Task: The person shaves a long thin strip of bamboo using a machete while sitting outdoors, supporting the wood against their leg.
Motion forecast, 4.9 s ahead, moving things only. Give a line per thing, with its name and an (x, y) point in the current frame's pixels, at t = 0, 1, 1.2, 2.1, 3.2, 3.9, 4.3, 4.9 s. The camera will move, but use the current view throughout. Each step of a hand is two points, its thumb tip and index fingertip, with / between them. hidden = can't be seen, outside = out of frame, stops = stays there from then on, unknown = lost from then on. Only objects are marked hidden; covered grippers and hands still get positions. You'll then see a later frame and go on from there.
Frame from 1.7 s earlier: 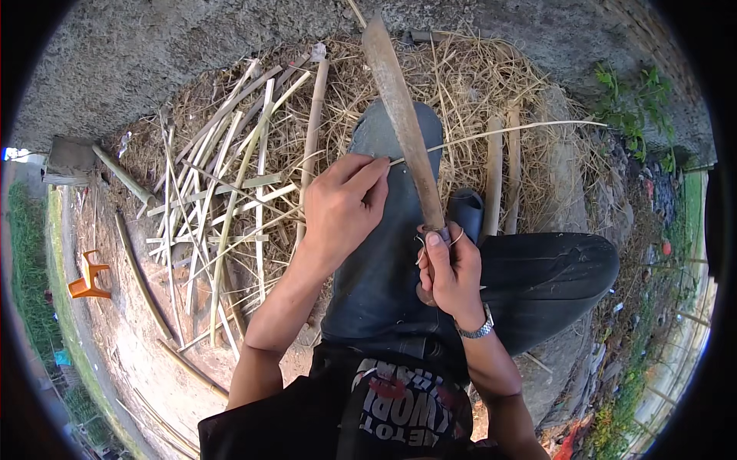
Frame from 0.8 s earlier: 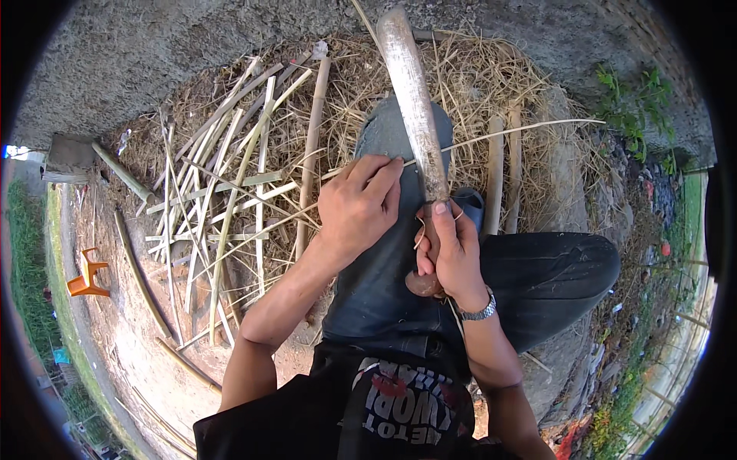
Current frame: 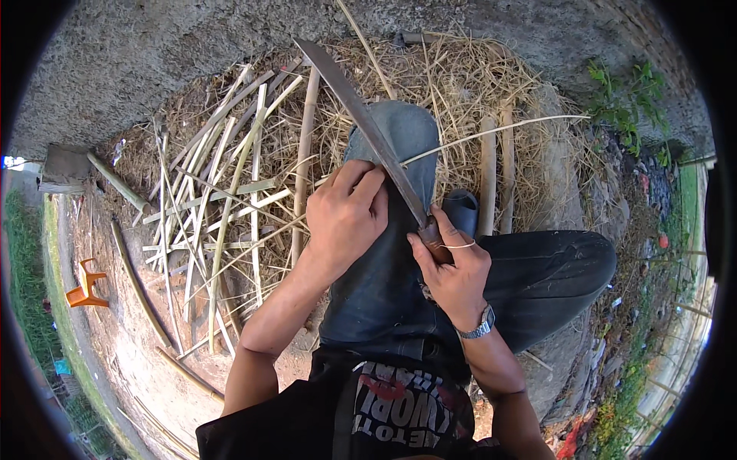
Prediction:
machete with wooden handle: (386, 159) (414, 141) (420, 148) (412, 143) (413, 141) (409, 151) (385, 154) (383, 151)
long thin bamboo strip: (447, 145) (456, 141) (454, 144) (454, 145) (455, 148) (476, 139) stops
right hand: (413, 237)/(435, 203) (431, 230)/(429, 211) (434, 225)/(427, 210) (430, 223)/(422, 222) (425, 223)/(419, 223) (420, 210)/(412, 225) (410, 233)/(432, 196) (410, 233)/(430, 198)

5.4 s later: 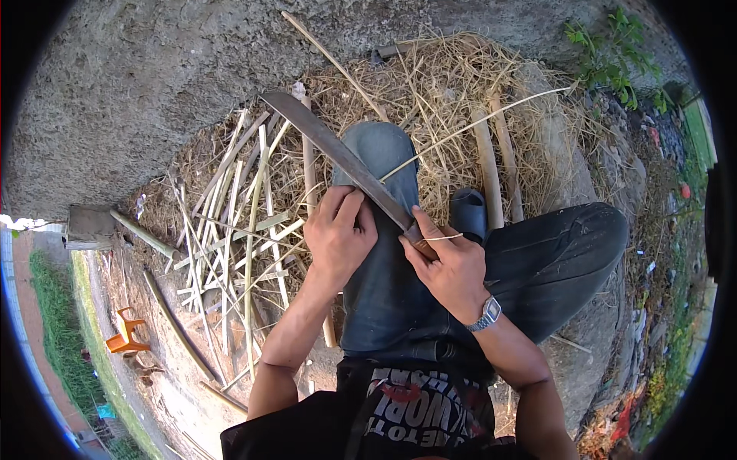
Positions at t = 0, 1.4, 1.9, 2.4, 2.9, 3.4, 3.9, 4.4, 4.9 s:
machete with wooden handle: (359, 175) (555, 143) (565, 114) (486, 123) stops
long thin bamboo strip: (443, 140) (470, 78) (458, 55) (469, 76) (426, 22) (400, 2) outside outside outside
left hand: (358, 200)/(360, 195) (354, 171)/(354, 159) (316, 151)/(315, 143) (293, 110)/(296, 99) (191, 102)/(188, 97) (163, 103)/(160, 104) (160, 89)/(154, 104) (162, 72)/(153, 86) (165, 65)/(156, 81)
right hand: (412, 244)/(419, 207) (535, 185)/(526, 190) (557, 141)/(562, 142) (614, 89)/(608, 69) (639, 88)/(636, 87) (630, 79)/(630, 94) (621, 57)/(621, 79) (619, 50)/(617, 59) (619, 48)/(615, 55)

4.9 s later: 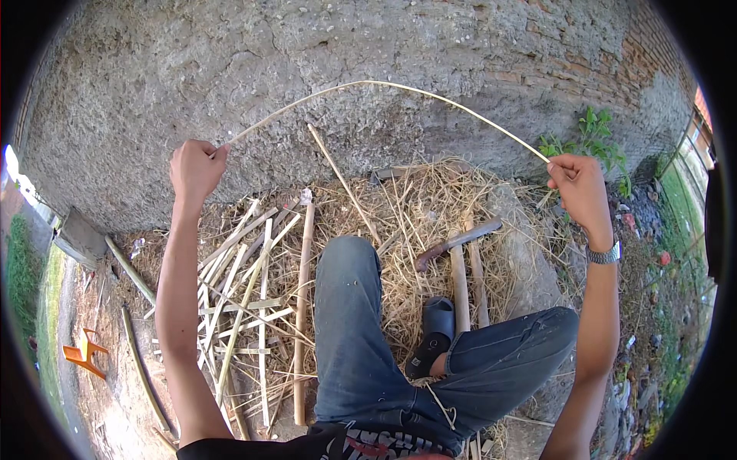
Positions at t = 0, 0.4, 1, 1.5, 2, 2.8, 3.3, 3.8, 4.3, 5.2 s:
long thin bamboo strip: (378, 83) (377, 93) (394, 131) (390, 119) (391, 169) (362, 200) (354, 192) (334, 177) (336, 160) (334, 153)
left hand: (222, 145)/(210, 153) (218, 143)/(204, 152) (218, 155)/(206, 165) (214, 157)/(203, 169) (254, 174)/(240, 174) (340, 201)/(340, 194) (330, 199)/(332, 189) (308, 178)/(309, 171) (269, 153)/(270, 147) (261, 164)/(256, 161)
right hand: (554, 164)/(553, 169) (561, 164)/(559, 164) (577, 181)/(576, 178) (560, 197)/(559, 195) (540, 194)/(541, 190) (502, 198)/(499, 193) (513, 188)/(510, 181) (496, 207)/(495, 199) (495, 218)/(498, 208) (512, 240)/(516, 239)

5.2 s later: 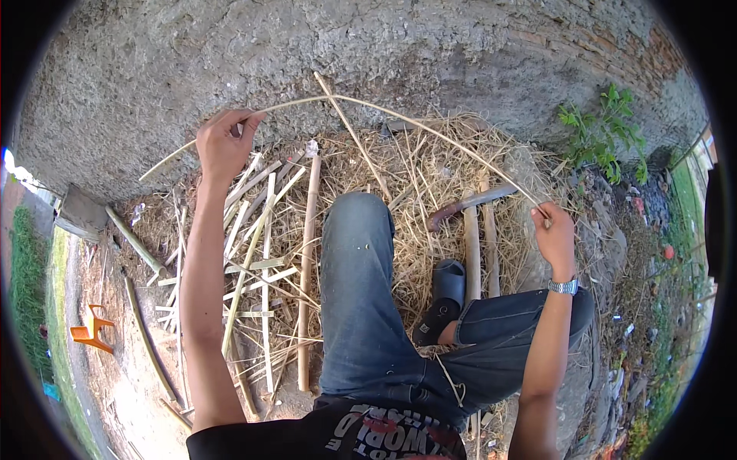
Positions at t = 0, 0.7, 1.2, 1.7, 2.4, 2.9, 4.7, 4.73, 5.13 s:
long thin bamboo strip: (343, 98) (415, 160) (422, 170) (426, 164) (428, 167) (425, 153) (429, 53) (430, 51) (428, 2)
left hand: (259, 112)/(253, 110) (339, 154)/(335, 145) (296, 152)/(291, 142) (289, 157)/(284, 145) (288, 160)/(284, 153) (250, 152)/(249, 148) (226, 132)/(217, 136) (228, 132)/(218, 137) (314, 176)/(318, 171)
right hand: (534, 207)/(538, 206) (496, 189)/(491, 176) (516, 188)/(514, 178) (514, 189)/(512, 178) (508, 196)/(506, 189) (568, 193)/(571, 187) (577, 205)/(578, 220) (576, 205)/(576, 220) (520, 224)/(513, 227)

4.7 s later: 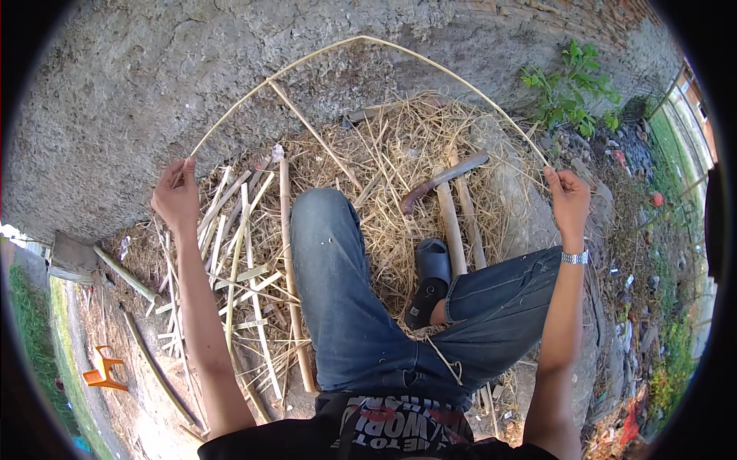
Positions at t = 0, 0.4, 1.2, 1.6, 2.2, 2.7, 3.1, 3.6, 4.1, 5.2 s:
long thin bamboo strip: (364, 38) outside (244, 43) (378, 91) (355, 135) (375, 142) (378, 155) (373, 129) (336, 126) (222, 113)
left hand: (189, 154)/(182, 160) (273, 181)/(277, 175) (293, 148)/(306, 143) (312, 182)/(323, 179) (237, 177)/(257, 160) (290, 139)/(275, 151) (334, 159)/(322, 167) (326, 141)/(314, 154) (334, 122)/(324, 140) (220, 115)/(236, 124)
right hand: (547, 166)/(550, 181) (489, 194)/(482, 198) (435, 219)/(428, 216) (443, 212)/(438, 206) (443, 170)/(431, 163) (427, 126)/(435, 127) (415, 153)/(431, 155) (410, 129)/(426, 136) (415, 116)/(428, 129) (487, 164)/(501, 171)

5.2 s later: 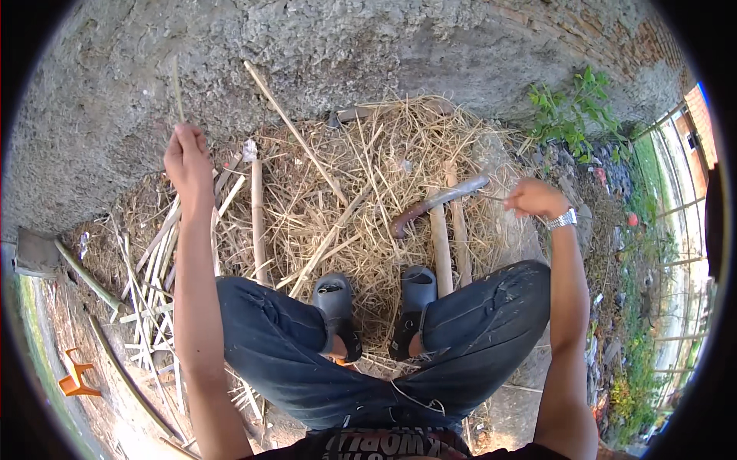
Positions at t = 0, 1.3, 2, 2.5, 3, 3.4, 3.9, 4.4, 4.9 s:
machete with wooden handle: (439, 199) (445, 236) (520, 157) (574, 191) (484, 222) (367, 139) (428, 67) (390, 89) (349, 150)
long thin bamboo strip: (181, 115) (311, 191) (325, 218) (405, 213) (403, 171) (388, 170) (393, 176) (403, 157) (398, 149)
left hand: (178, 118)/(199, 131) (321, 190)/(322, 181) (350, 217)/(352, 208) (327, 222)/(319, 219) (346, 214)/(351, 216) (358, 205)/(362, 209) (363, 203)/(368, 204) (371, 201)/(378, 207) (351, 195)/(356, 186)
right hand: (500, 203)/(511, 210) (447, 217)/(448, 222) (408, 221)/(419, 206) (503, 208)/(518, 215) (466, 205)/(468, 226) (413, 195)/(441, 205) (438, 128)/(467, 145) (436, 153)/(457, 168) (411, 173)/(443, 182)

